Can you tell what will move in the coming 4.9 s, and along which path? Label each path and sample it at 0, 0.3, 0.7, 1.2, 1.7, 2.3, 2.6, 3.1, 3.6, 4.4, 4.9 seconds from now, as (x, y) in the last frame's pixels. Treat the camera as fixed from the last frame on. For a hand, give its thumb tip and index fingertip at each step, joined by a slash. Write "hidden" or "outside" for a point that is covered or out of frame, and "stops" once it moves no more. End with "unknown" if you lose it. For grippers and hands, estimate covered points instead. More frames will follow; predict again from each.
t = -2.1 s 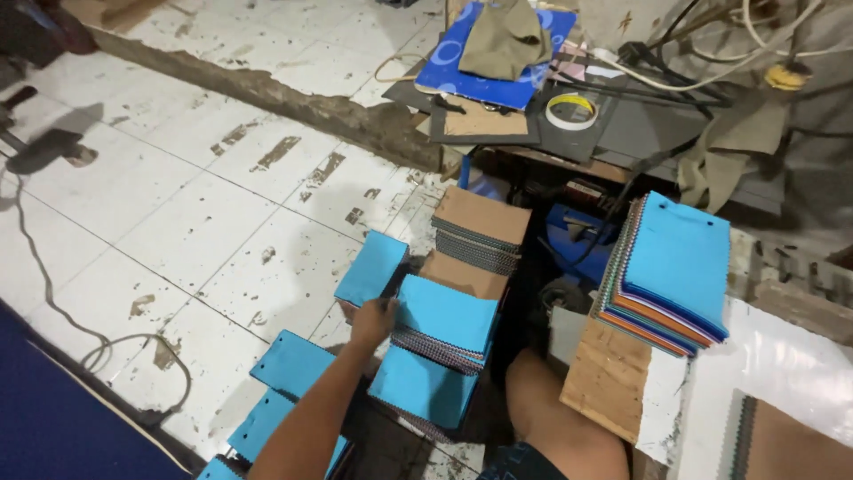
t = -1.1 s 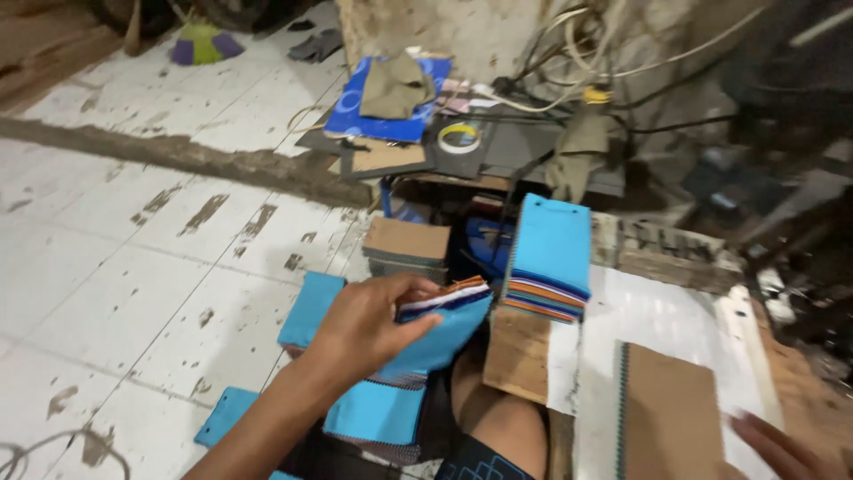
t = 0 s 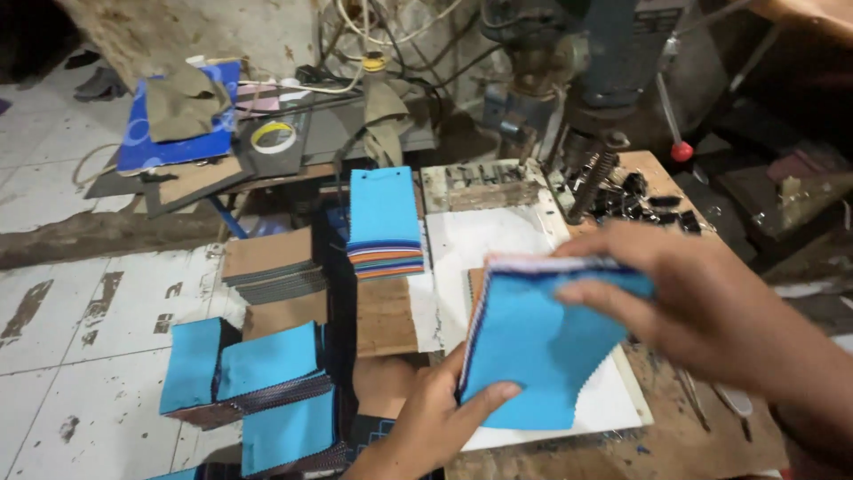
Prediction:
blue-topped fabric swatch stack: (540, 344) (540, 330) (526, 331) (520, 334) (517, 337) (521, 338) (522, 336) (525, 336) (522, 335) stops
left hand: (510, 380)/(504, 332) (531, 360)/(518, 327) (527, 348)/(525, 348) (510, 361)/(499, 380) (499, 371)/(464, 395) (503, 376)/(466, 411) (499, 377)/(468, 409) (492, 379)/(473, 369) (474, 317)/(459, 303) (483, 413)/(480, 397) (490, 419)/(481, 404)
right hand: (565, 298)/(549, 259) (535, 243)/(526, 238) (509, 260)/(505, 259) (497, 268)/(495, 272) (496, 272)/(498, 279) (496, 274)/(497, 277) (493, 273)/(497, 276) (498, 276)/(497, 272) (572, 278)/(551, 260) (542, 420)/(535, 378) (543, 402)/(533, 378)

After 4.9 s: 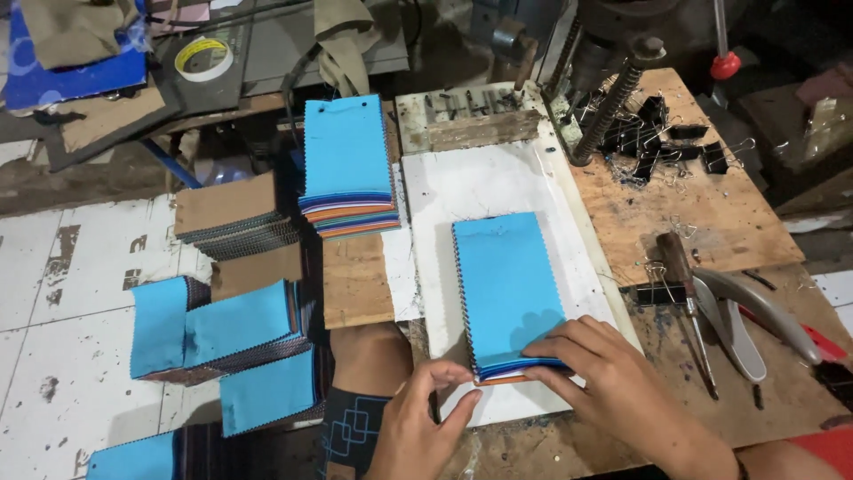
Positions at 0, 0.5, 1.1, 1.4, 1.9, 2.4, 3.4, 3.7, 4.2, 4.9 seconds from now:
left hand: (475, 394)/(465, 377) (482, 393)/(472, 364) (480, 395)/(488, 371) (480, 392)/(484, 366) (481, 400)/(484, 390) (485, 407)/(494, 373) (496, 416)/(502, 379) (497, 417)/(504, 375) (499, 410)/(497, 372) (471, 402)/(471, 384)
right hand: (535, 377)/(525, 350) (532, 383)/(518, 358) (569, 392)/(552, 362) (565, 385)/(553, 357) (539, 377)/(527, 359) (537, 383)/(525, 357) (534, 380)/(529, 358) (536, 374)/(529, 353) (533, 309)/(530, 298) (510, 382)/(509, 355)

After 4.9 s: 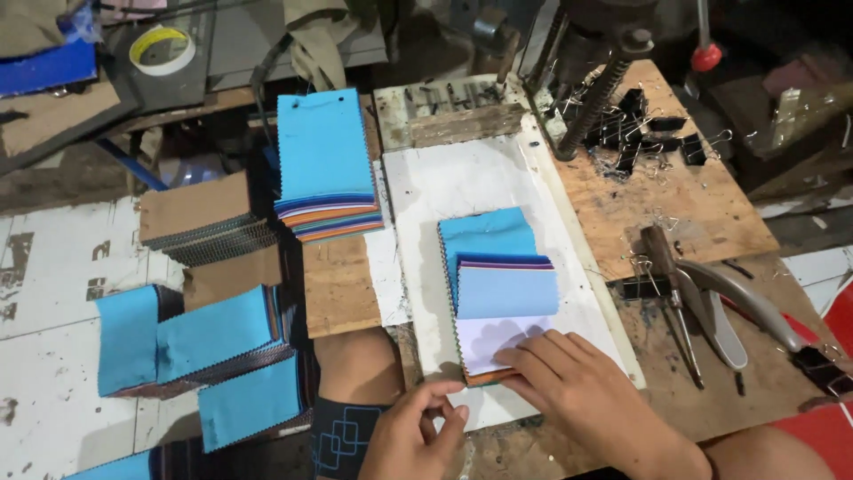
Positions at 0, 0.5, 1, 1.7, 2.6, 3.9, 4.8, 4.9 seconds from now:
black binder clip: (645, 287) (645, 287) (645, 287) (639, 290) (555, 426) (478, 431) (496, 396) (499, 394)
left hand: (463, 408)/(462, 389) (460, 388)/(470, 389) (475, 372)/(471, 403) (472, 371)/(466, 403) (480, 372)/(474, 400) stops
right hand: (503, 387)/(501, 359) (506, 381)/(503, 354) (571, 375)/(571, 343) (647, 291)/(644, 267) (627, 436)/(604, 431) (485, 448)/(476, 468) (513, 423)/(498, 424) unknown

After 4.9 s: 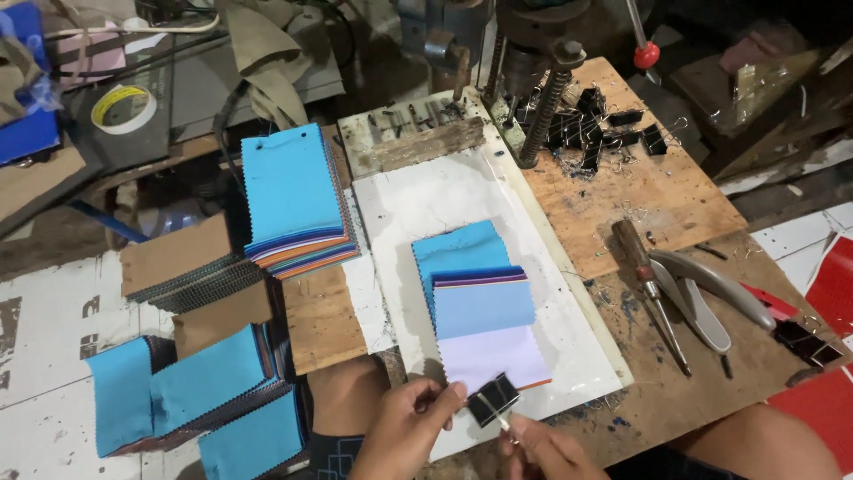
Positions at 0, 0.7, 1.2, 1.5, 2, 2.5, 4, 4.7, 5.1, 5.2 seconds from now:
blue-topped fabric swatch stack: (481, 307) (475, 311) (473, 315) (474, 313) (473, 318) (485, 328) (424, 309) (436, 314) stops
black binder clip: (480, 406) (494, 387) (487, 400) (487, 400) hidden hidden hidden hidden hidden hidden
grey plier stapler: (704, 288) (704, 288) (704, 288) (704, 288) (704, 288) (704, 288) (461, 332) (468, 342) stops
left hand: (462, 382)/(448, 419) (461, 388)/(442, 414) (461, 344)/(421, 293) (437, 358)/(429, 316) (457, 373)/(423, 330) (455, 376)/(407, 334) (400, 325)/(404, 321) (395, 320)/(402, 307) (402, 326)/(407, 319) (401, 326)/(407, 319)

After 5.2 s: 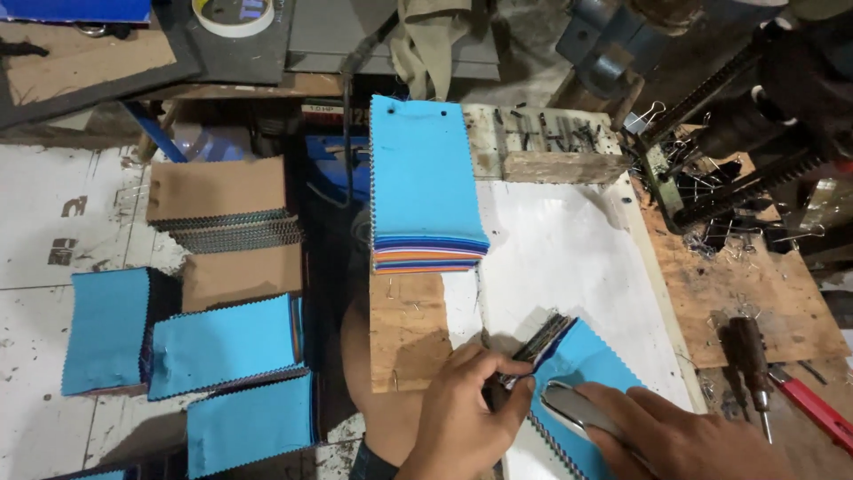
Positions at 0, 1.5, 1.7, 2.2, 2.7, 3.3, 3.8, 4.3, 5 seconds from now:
blue-topped fabric swatch stack: (589, 387) (600, 387) (600, 392) (585, 384) (582, 380) (576, 372) (576, 367) (578, 368) (615, 394)
grey plier stapler: (584, 411) (589, 413) (587, 412) (571, 401) (563, 406) (557, 395) (553, 391) (547, 386) (570, 405)
right hand: (591, 437)/(576, 381) (589, 433)/(568, 375) (586, 429)/(565, 372) (581, 423)/(560, 371) (572, 425)/(560, 383) (577, 424)/(560, 383) (571, 416)/(565, 388) (553, 404)/(561, 393) (569, 440)/(557, 377)

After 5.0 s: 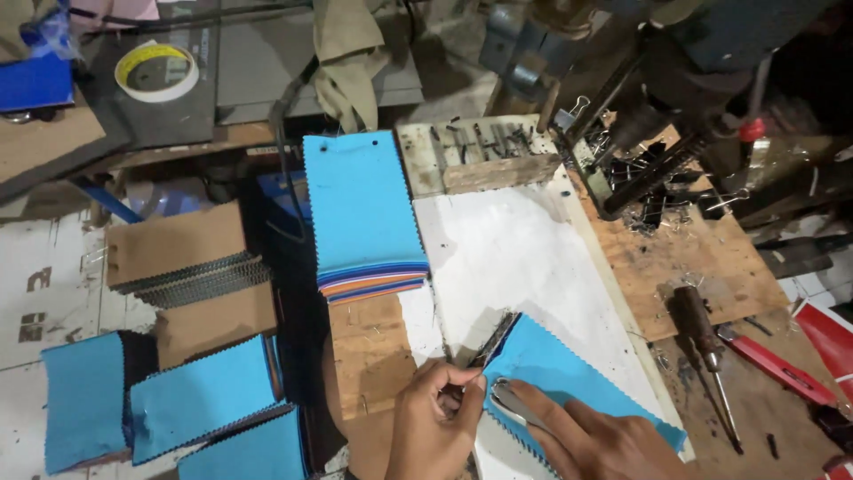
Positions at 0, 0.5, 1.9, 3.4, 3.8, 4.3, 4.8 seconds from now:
blue-topped fabric swatch stack: (566, 387) (564, 388) (547, 380) (541, 397) (543, 400) (540, 400) (543, 390)
grey plier stapler: (522, 405) (531, 406) (533, 403) (524, 383) (562, 360) (558, 369) (534, 397)
right hand: (534, 437)/(514, 378) (543, 435)/(523, 381) (548, 440)/(514, 384) (551, 399)/(526, 364) (572, 378)/(566, 345) (570, 400)/(567, 356) (537, 423)/(529, 373)

